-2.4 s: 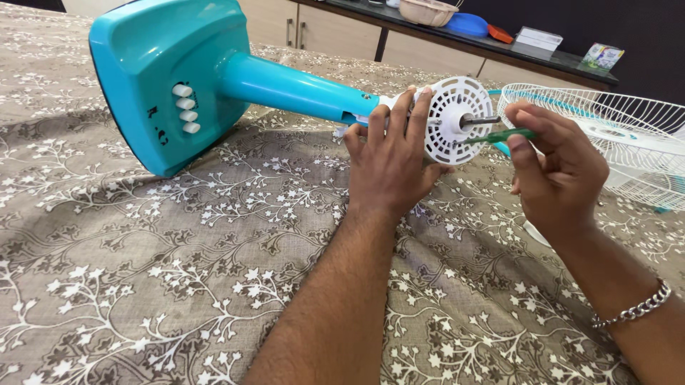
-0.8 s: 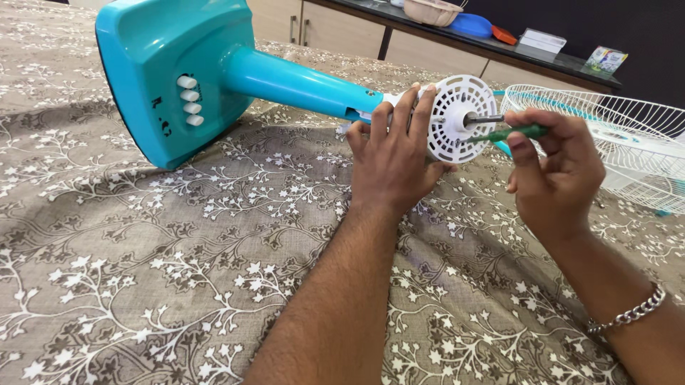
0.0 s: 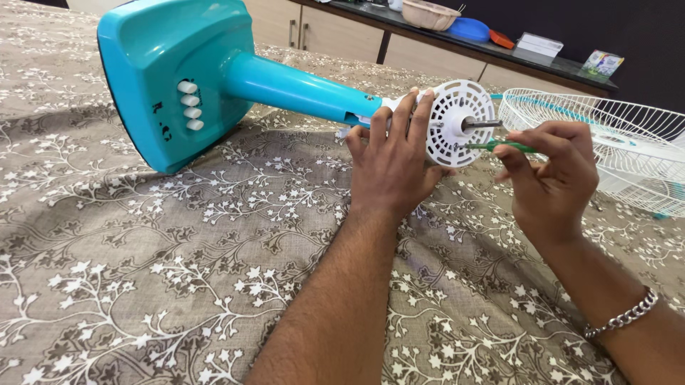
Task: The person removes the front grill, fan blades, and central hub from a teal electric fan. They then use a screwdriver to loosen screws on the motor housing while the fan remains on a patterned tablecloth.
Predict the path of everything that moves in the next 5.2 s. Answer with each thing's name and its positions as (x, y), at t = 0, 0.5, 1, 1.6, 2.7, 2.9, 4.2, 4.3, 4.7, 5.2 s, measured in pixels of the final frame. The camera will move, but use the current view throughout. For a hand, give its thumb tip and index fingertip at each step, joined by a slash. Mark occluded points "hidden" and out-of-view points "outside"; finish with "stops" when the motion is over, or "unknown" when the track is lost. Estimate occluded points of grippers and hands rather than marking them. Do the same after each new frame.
right hand: (502, 147)/(511, 131) (500, 149)/(510, 132) (506, 153)/(511, 143) (507, 148)/(517, 123) (505, 153)/(514, 133) (499, 148)/(510, 136) (503, 145)/(516, 121) (509, 146)/(523, 118) (505, 146)/(514, 129) (504, 153)/(511, 129)

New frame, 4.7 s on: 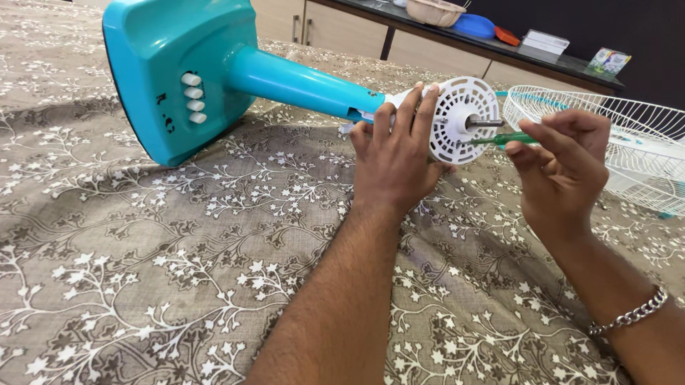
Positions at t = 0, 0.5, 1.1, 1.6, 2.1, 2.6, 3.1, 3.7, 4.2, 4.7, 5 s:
green-handled screwdriver: (506, 139) (502, 139) (505, 140) (505, 140) (504, 144) (505, 141) (538, 151) (518, 154) (545, 149) (546, 140) (531, 132)
left hand: (447, 174)/(432, 89) (446, 175)/(432, 89) (445, 176)/(432, 91) (443, 176)/(431, 92) (445, 176)/(432, 92) (446, 176)/(430, 91) (444, 173)/(432, 89) (442, 187)/(445, 97) (439, 176)/(423, 87) stops
right hand: (510, 145)/(519, 127) (509, 152)/(517, 128) (508, 144)/(527, 114) (510, 144)/(524, 119) (508, 148)/(522, 131) (512, 148)/(522, 129) (552, 132)/(558, 120) (489, 142)/(481, 131) (517, 142)/(513, 117) (594, 115)/(558, 139) (547, 125)/(546, 128)

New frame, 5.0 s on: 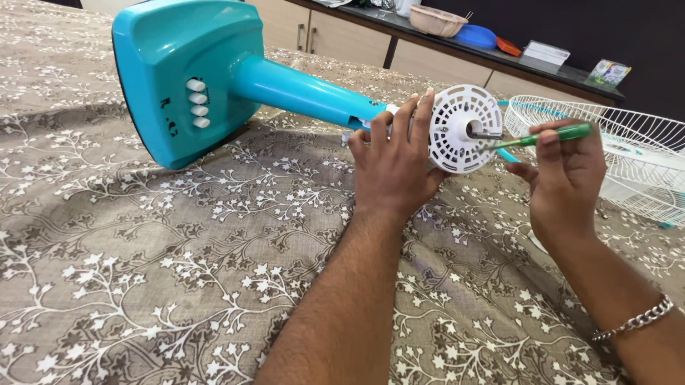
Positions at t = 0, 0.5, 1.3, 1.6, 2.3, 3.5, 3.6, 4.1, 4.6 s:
green-handled screwdriver: (532, 140) (523, 152) (505, 157) (500, 153) (502, 156) (586, 135) (579, 136) (549, 150) (527, 142)
left hand: (438, 180)/(427, 95) (438, 182)/(428, 93) (433, 181)/(428, 94) (441, 179)/(428, 92) (438, 181)/(430, 95) (438, 183)/(430, 94) (445, 184)/(428, 96) (438, 197)/(432, 96) (449, 183)/(434, 103)
right hand: (548, 133)/(547, 136) (517, 153)/(544, 145) (496, 170)/(514, 152) (507, 163)/(516, 146) (502, 155)/(519, 150) (575, 129)/(565, 123) (585, 122)/(565, 114) (585, 121)/(553, 131) (540, 142)/(533, 138)

